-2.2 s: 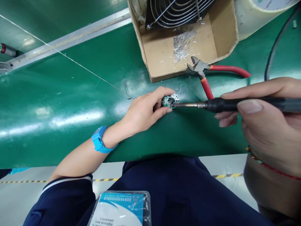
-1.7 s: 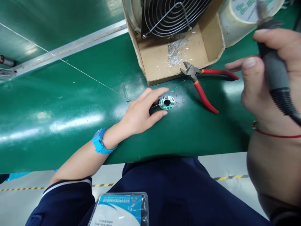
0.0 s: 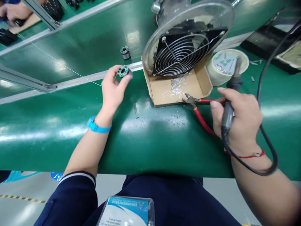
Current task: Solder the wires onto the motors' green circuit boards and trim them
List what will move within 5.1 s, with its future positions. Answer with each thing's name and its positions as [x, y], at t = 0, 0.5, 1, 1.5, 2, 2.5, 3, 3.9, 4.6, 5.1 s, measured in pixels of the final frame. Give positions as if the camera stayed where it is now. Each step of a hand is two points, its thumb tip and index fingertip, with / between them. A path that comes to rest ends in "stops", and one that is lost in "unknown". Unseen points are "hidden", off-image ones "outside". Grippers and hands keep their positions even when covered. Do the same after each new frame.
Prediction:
soldering iron: [231, 100] [240, 104] [246, 108] [211, 128] [201, 128] [201, 128] [199, 128] [177, 124] [223, 151] [221, 146]
solder wire: [78, 74] [80, 64] [93, 87] [111, 107] [115, 109] [119, 109] [118, 109] [107, 101] [119, 86] [112, 98]
motor with green circuit board: [124, 72] [111, 69] [97, 67] stops
motor with green circuit board: [125, 53] [117, 55] [135, 97] [176, 135] [173, 136] [172, 135] [171, 135] [168, 121] stops
left hand: [130, 74]/[125, 68] [121, 51]/[110, 43] [137, 102]/[137, 91] [184, 150]/[182, 129] [184, 151]/[180, 131] [181, 149]/[182, 130] [180, 149]/[181, 132] [153, 122]/[157, 115] [154, 125]/[164, 118] [165, 126]/[170, 116]
right hand: [208, 108]/[213, 92] [223, 104]/[230, 85] [226, 102]/[237, 87] [185, 128]/[187, 106] [179, 128]/[174, 112] [181, 127]/[179, 112] [179, 127]/[178, 113] [173, 127]/[165, 110] [199, 144]/[202, 137] [200, 138]/[201, 135]

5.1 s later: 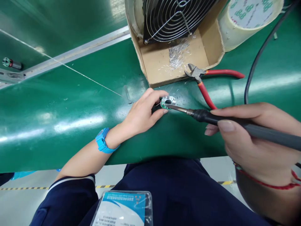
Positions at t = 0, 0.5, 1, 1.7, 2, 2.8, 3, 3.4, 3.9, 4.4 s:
soldering iron: [235, 126] [264, 69] [238, 74] [223, 98] [240, 64] [259, 83] [254, 88] [237, 87] [240, 77] [244, 82]
red-handled cutting pliers: [205, 78] [205, 78] [206, 92] [195, 108] [204, 75] [208, 80] stops
solder wire: [92, 80] [91, 78] [91, 77] [94, 79] [90, 75] [43, 34] [41, 35] [28, 47] [27, 30] [69, 66]
motor with green circuit board: [166, 102] [167, 102] [166, 107] [164, 104] [168, 106] [101, 35] [90, 41] stops
motor with green circuit board: hidden hidden hidden hidden hidden hidden hidden [124, 22] [124, 22] [120, 65]
left hand: [162, 110]/[168, 97] [166, 112]/[169, 93] [171, 116]/[171, 101] [172, 114]/[167, 101] [171, 116]/[175, 98] [102, 17]/[94, 12] [92, 30]/[81, 25] [93, 42]/[86, 39] [113, 24]/[107, 17] [120, 62]/[116, 50]
right hand: [207, 119]/[208, 115] [240, 78]/[254, 43] [204, 101]/[212, 86] [202, 113]/[206, 101] [196, 92]/[217, 70] [238, 79]/[252, 45] [229, 85]/[254, 45] [221, 89]/[230, 62] [225, 77]/[229, 67] [228, 72]/[236, 62]

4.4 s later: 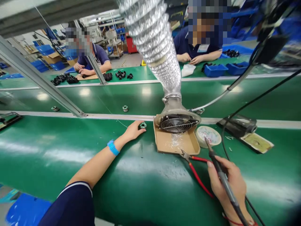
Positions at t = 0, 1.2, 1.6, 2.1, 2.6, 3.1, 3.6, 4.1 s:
soldering iron: [220, 174] [198, 184] [193, 180] [180, 171] [217, 202] [214, 206] [211, 200] [218, 164]
solder wire: [119, 122] [132, 145] [132, 145] [128, 136] [133, 131] [133, 135] stops
motor with green circuit board: [142, 126] [173, 191] [172, 185] [172, 169] stops
left hand: [145, 129]/[145, 123] [186, 209]/[180, 187] [182, 200]/[178, 181] [161, 163]/[161, 162] [158, 167]/[162, 171] [161, 168]/[164, 172] [168, 172]/[173, 163] [169, 174]/[172, 158]
right hand: [208, 163]/[213, 157] [180, 182]/[178, 164] [178, 178]/[178, 165] [174, 175]/[168, 159] [198, 192]/[200, 184] [195, 196]/[197, 188] [195, 192]/[198, 186] [209, 165]/[210, 149]

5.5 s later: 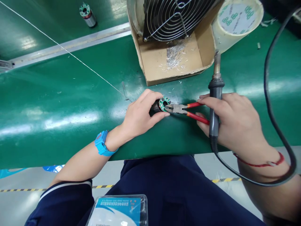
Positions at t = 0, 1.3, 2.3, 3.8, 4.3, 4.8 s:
soldering iron: [215, 100] hidden [222, 102] [215, 101] [187, 116] [175, 104]
red-handled cutting pliers: [190, 111] [200, 80] stops
solder wire: [94, 72] [10, 16] [82, 79] [88, 78] [84, 44] [81, 76]
motor with green circuit board: [163, 105] hidden [25, 31] stops
motor with green circuit board: [87, 15] [87, 15] [172, 112] [166, 113] [160, 107] [163, 101]
left hand: [165, 112]/[163, 100] [71, 10]/outside [172, 126]/[172, 107] [172, 126]/[170, 107] [159, 108]/[159, 101] [147, 101]/[151, 100]

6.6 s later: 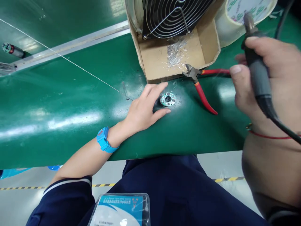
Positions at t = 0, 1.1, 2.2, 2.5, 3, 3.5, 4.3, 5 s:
soldering iron: [257, 69] [217, 103] [249, 72] [252, 69] [250, 69] [240, 74] [247, 72] [230, 116]
red-handled cutting pliers: [202, 78] [191, 112] [207, 76] stops
solder wire: [92, 75] [96, 69] [41, 15] [29, 23] [65, 51] [52, 55] [35, 38] [82, 86]
motor with green circuit board: [166, 99] [164, 106] [95, 36] [87, 40] stops
motor with green circuit board: hidden hidden hidden hidden [107, 14] [107, 14] [115, 74] [167, 121]
left hand: [165, 109]/[168, 88] [168, 114]/[165, 100] [99, 17]/[88, 5] [90, 32]/[83, 27] [107, 44]/[112, 45] [108, 39]/[105, 39] [117, 78]/[116, 63] [174, 137]/[178, 116]
right hand: [235, 73]/[244, 44] [196, 116]/[199, 104] [233, 64]/[235, 43] [241, 57]/[238, 39] [241, 60]/[244, 36] [230, 68]/[232, 47] [232, 67]/[241, 42] [190, 117]/[193, 82]

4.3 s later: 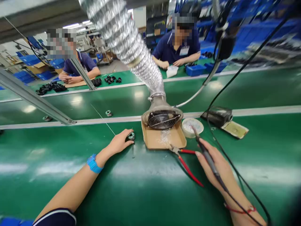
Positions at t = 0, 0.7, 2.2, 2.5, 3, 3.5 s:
soldering iron: [208, 158] [187, 183] [182, 184] [169, 186] [165, 175] [187, 191]
solder wire: [103, 119] [117, 146] [120, 141] [121, 134] [109, 120] [112, 109]
motor with green circuit board: [130, 136] [163, 186] [158, 181] [155, 174] [158, 171] [162, 168]
motor with green circuit board: [214, 102] [214, 102] [214, 102] [214, 102] [214, 102] [134, 120]
left hand: [132, 141]/[133, 133] [163, 199]/[168, 181] [161, 191]/[161, 176] [152, 173]/[155, 168] [131, 128]/[134, 132] [135, 120]/[135, 115]
right hand: [197, 153]/[198, 140] [170, 180]/[168, 158] [165, 180]/[166, 162] [156, 182]/[157, 164] [165, 171]/[157, 163] [174, 180]/[170, 165]

